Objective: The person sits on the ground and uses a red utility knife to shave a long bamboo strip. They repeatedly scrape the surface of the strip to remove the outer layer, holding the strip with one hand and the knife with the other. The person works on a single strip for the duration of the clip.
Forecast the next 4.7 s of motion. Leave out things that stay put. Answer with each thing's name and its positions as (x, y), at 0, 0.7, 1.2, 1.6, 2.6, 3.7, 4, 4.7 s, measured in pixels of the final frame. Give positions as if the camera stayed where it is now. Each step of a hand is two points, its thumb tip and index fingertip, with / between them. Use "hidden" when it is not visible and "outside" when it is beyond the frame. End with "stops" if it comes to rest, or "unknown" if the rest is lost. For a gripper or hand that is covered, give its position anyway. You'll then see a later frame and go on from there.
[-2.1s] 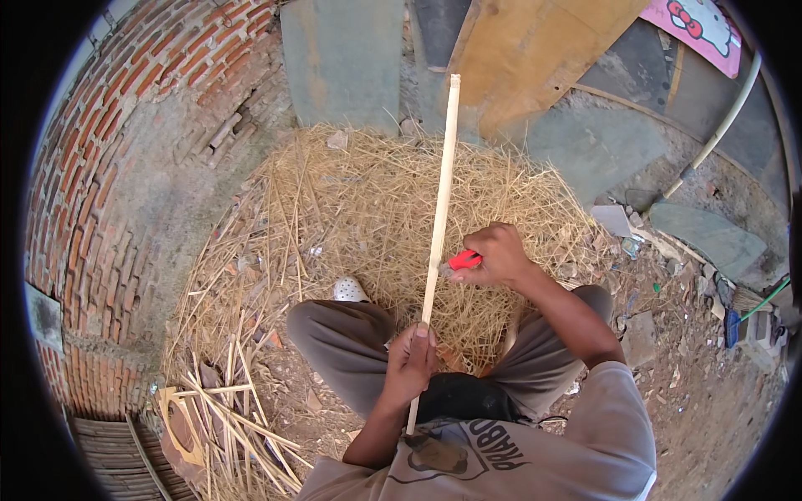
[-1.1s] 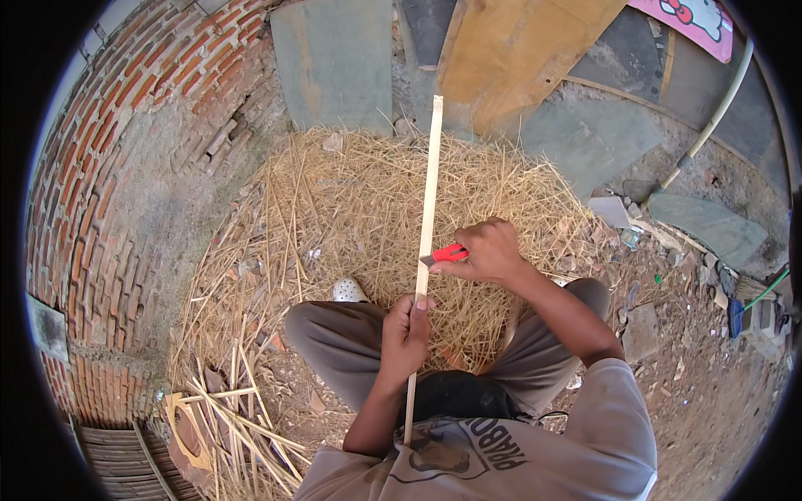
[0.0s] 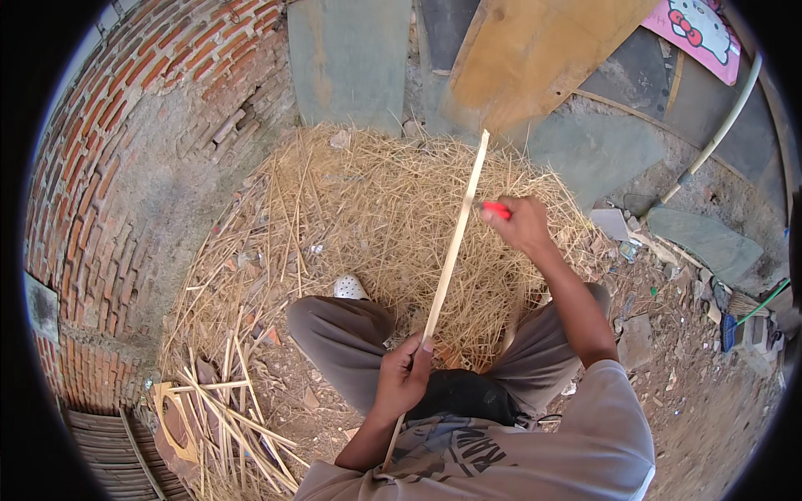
long bamboo strip: (445, 282) (442, 279) (473, 326) (419, 284) (439, 295) (443, 308) (467, 340) (424, 288)
red utility knife: (496, 210) (467, 234) (557, 164) (438, 297) (469, 222) (483, 196) (478, 206) (461, 235)
left hand: (431, 344)/(440, 341) (437, 333)/(442, 337) (445, 370)/(451, 353) (419, 322)/(424, 307) (430, 332)/(441, 320) (436, 356)/(438, 344) (434, 394)/(438, 385) (412, 315)/(425, 330)
right hand: (478, 215)/(502, 220) (449, 251)/(484, 238) (543, 144)/(552, 174) (425, 313)/(461, 289) (450, 229)/(484, 239) (467, 204)/(494, 202) (548, 160)/(558, 186) (439, 235)/(450, 250)

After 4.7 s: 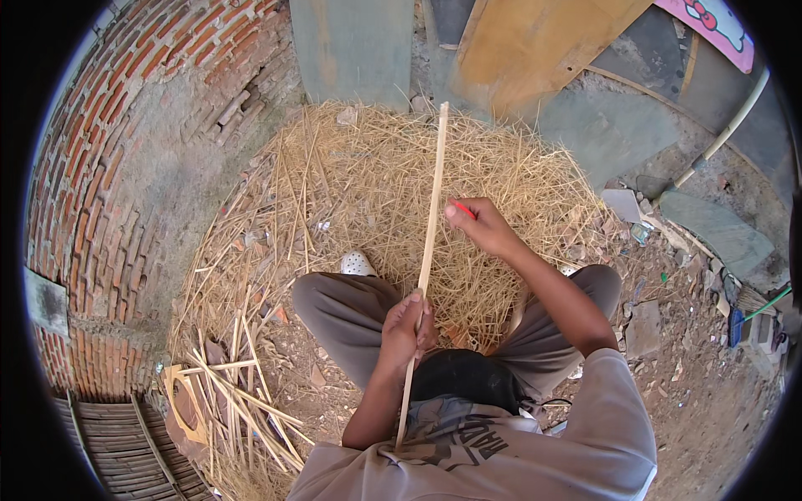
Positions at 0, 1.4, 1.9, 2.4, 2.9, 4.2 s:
long bamboo strip: (426, 266) (440, 276) (448, 266) (452, 264) (416, 253) (451, 287)
red utility knife: (465, 210) hidden (476, 181) (481, 181) (442, 263) (512, 150)
left hand: (414, 293)/(427, 308) (424, 310)/(435, 333) (440, 305)/(451, 319) (444, 312)/(454, 323) (405, 288)/(420, 305) (431, 320)/(438, 343)
right hand: (442, 210)/(454, 226) (516, 148)/(526, 179) (452, 185)/(466, 203) (456, 184)/(466, 206) (429, 286)/(460, 260) (492, 153)/(517, 160)

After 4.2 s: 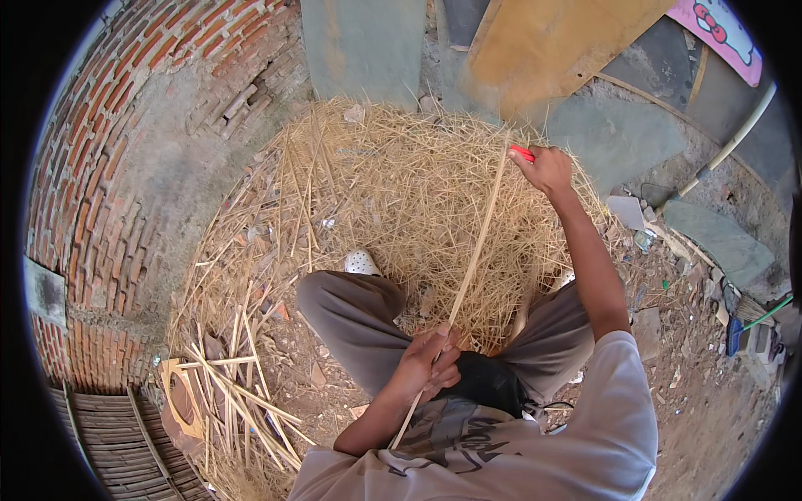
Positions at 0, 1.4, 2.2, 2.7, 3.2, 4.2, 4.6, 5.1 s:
long bamboo strip: (462, 291) (448, 250) (464, 267) (451, 245) (474, 244) (473, 260) (439, 238) (450, 238)
red utility knife: (523, 154) (474, 256) (509, 152) (562, 160) (504, 185) (511, 175) (471, 236) (464, 244)
left hand: (442, 323)/(448, 346) (446, 299)/(454, 314) (452, 318)/(461, 331) (440, 298)/(446, 311) (453, 304)/(468, 313) (454, 325)/(459, 311) (433, 303)/(438, 289) (443, 301)/(446, 287)
right hand: (504, 157)/(528, 164) (456, 276)/(492, 251) (500, 151)/(525, 156) (544, 150)/(566, 178) (479, 186)/(491, 205) (492, 176)/(522, 194) (452, 253)/(485, 239) (445, 268)/(481, 252)

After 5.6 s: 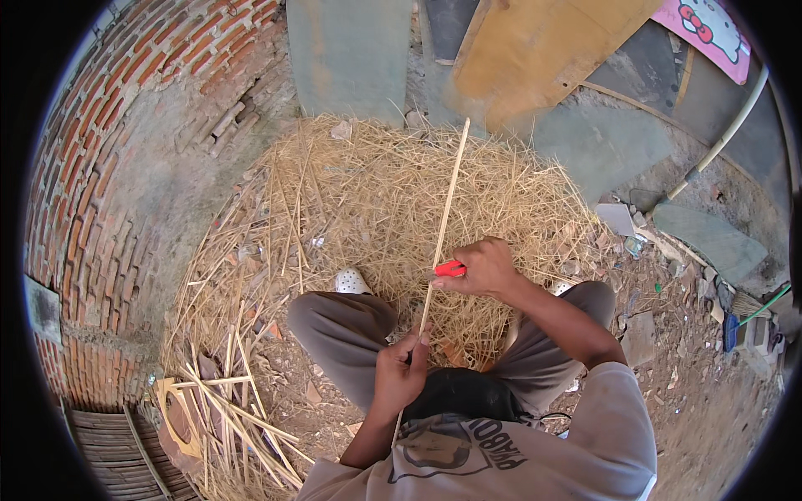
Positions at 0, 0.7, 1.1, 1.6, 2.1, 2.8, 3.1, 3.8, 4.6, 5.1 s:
long bamboo strip: (434, 269) (449, 304) (441, 289) (471, 256) (428, 237) (453, 266) (452, 283) (443, 292) (429, 222) (435, 235)
red utility knife: (450, 269) (519, 173) (490, 197) (513, 182) (439, 286) (485, 204) (508, 179) (483, 217) (445, 273) (452, 255)
left hand: (425, 336)/(429, 323) (412, 393)/(415, 383) (411, 359)/(423, 351) (430, 337)/(450, 328) (425, 313)/(428, 295) (433, 354)/(435, 345) (410, 393)/(417, 380) (390, 413)/(396, 403) (427, 295)/(435, 280) (429, 317)/(431, 296)
right hand: (432, 285)/(466, 267) (502, 171)/(526, 184) (471, 196)/(477, 222) (495, 173)/(491, 196) (424, 308)/(459, 280) (466, 212)/(500, 214) (489, 186)/(520, 192) (580, 151)/(587, 174) (431, 290)/(468, 269) (436, 270)/(475, 250)

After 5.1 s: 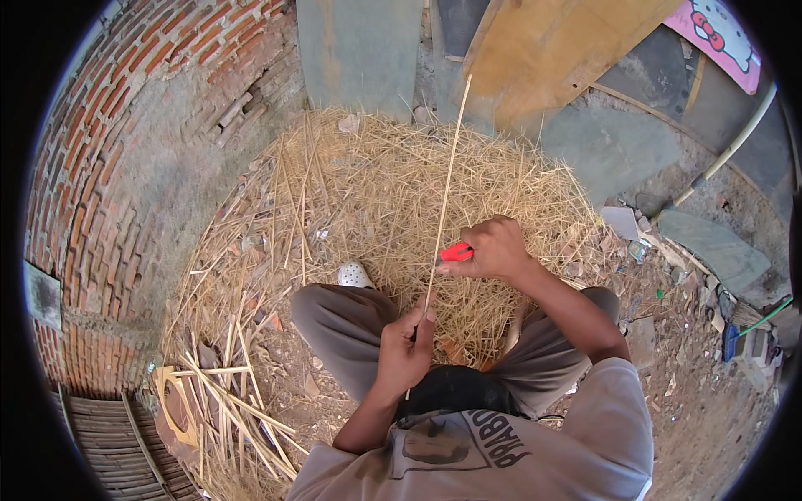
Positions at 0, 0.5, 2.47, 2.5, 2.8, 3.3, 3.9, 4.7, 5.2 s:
long bamboo strip: (440, 232) (469, 272) (434, 225) (436, 226) (441, 246) (470, 282) (389, 263) (435, 233) (474, 269)
red utility knife: (456, 253) (527, 170) (447, 266) (451, 255) (457, 251) (538, 162) (516, 189) (449, 259) (519, 176)
left hand: (431, 314)/(434, 294) (422, 389)/(424, 386) (428, 311)/(432, 295) (429, 312)/(433, 298) (431, 334)/(435, 319) (411, 402)/(418, 393) (369, 375)/(381, 363) (427, 323)/(436, 307) (429, 383)/(442, 369)
right hand: (440, 267)/(480, 249) (506, 173)/(535, 178) (435, 277)/(473, 255) (435, 270)/(474, 250) (438, 267)/(474, 250) (523, 158)/(544, 170) (493, 180)/(516, 209) (434, 277)/(473, 258) (498, 177)/(525, 189)

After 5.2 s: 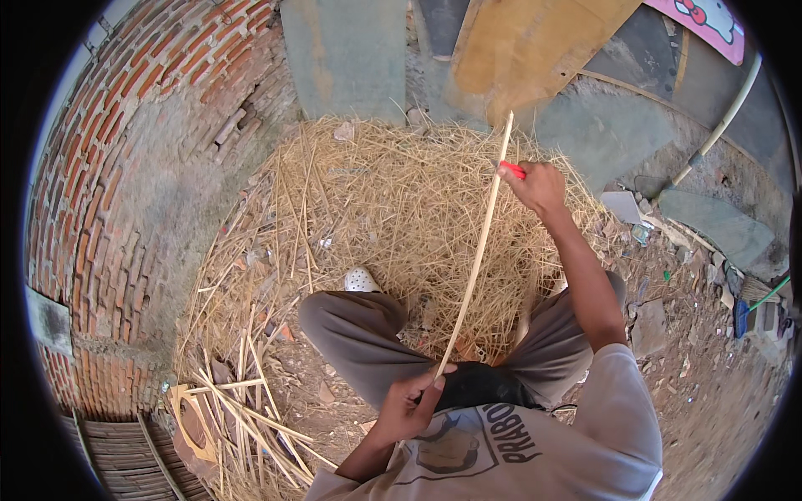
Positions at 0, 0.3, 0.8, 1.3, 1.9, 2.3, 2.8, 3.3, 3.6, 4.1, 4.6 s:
long bamboo strip: (476, 266) (522, 333) (412, 239) (424, 241) (457, 271) (458, 291) (487, 306) (450, 212) (465, 205) (461, 217) (459, 230)
red utility knife: (514, 170) (492, 204) (448, 269) (439, 286) (485, 206) (501, 183) (505, 196) (510, 211) (477, 257) (479, 238) (479, 232)
left hand: (440, 382)/(452, 366) (416, 431)/(429, 421) (416, 321)/(427, 309) (427, 325)/(433, 309) (440, 370)/(449, 357) (422, 404)/(434, 393) (409, 427)/(421, 418) (434, 294)/(453, 295) (452, 283)/(470, 288) (442, 292)/(465, 298) (444, 312)/(466, 315)
right hand: (493, 173)/(521, 183) (570, 130)/(574, 162) (431, 288)/(461, 268) (428, 303)/(463, 279) (465, 216)/(496, 213) (484, 189)/(514, 191) (556, 148)/(577, 167) (491, 218)/(516, 222) (462, 280)/(495, 256) (464, 258)/(502, 235) (463, 250)/(497, 228)

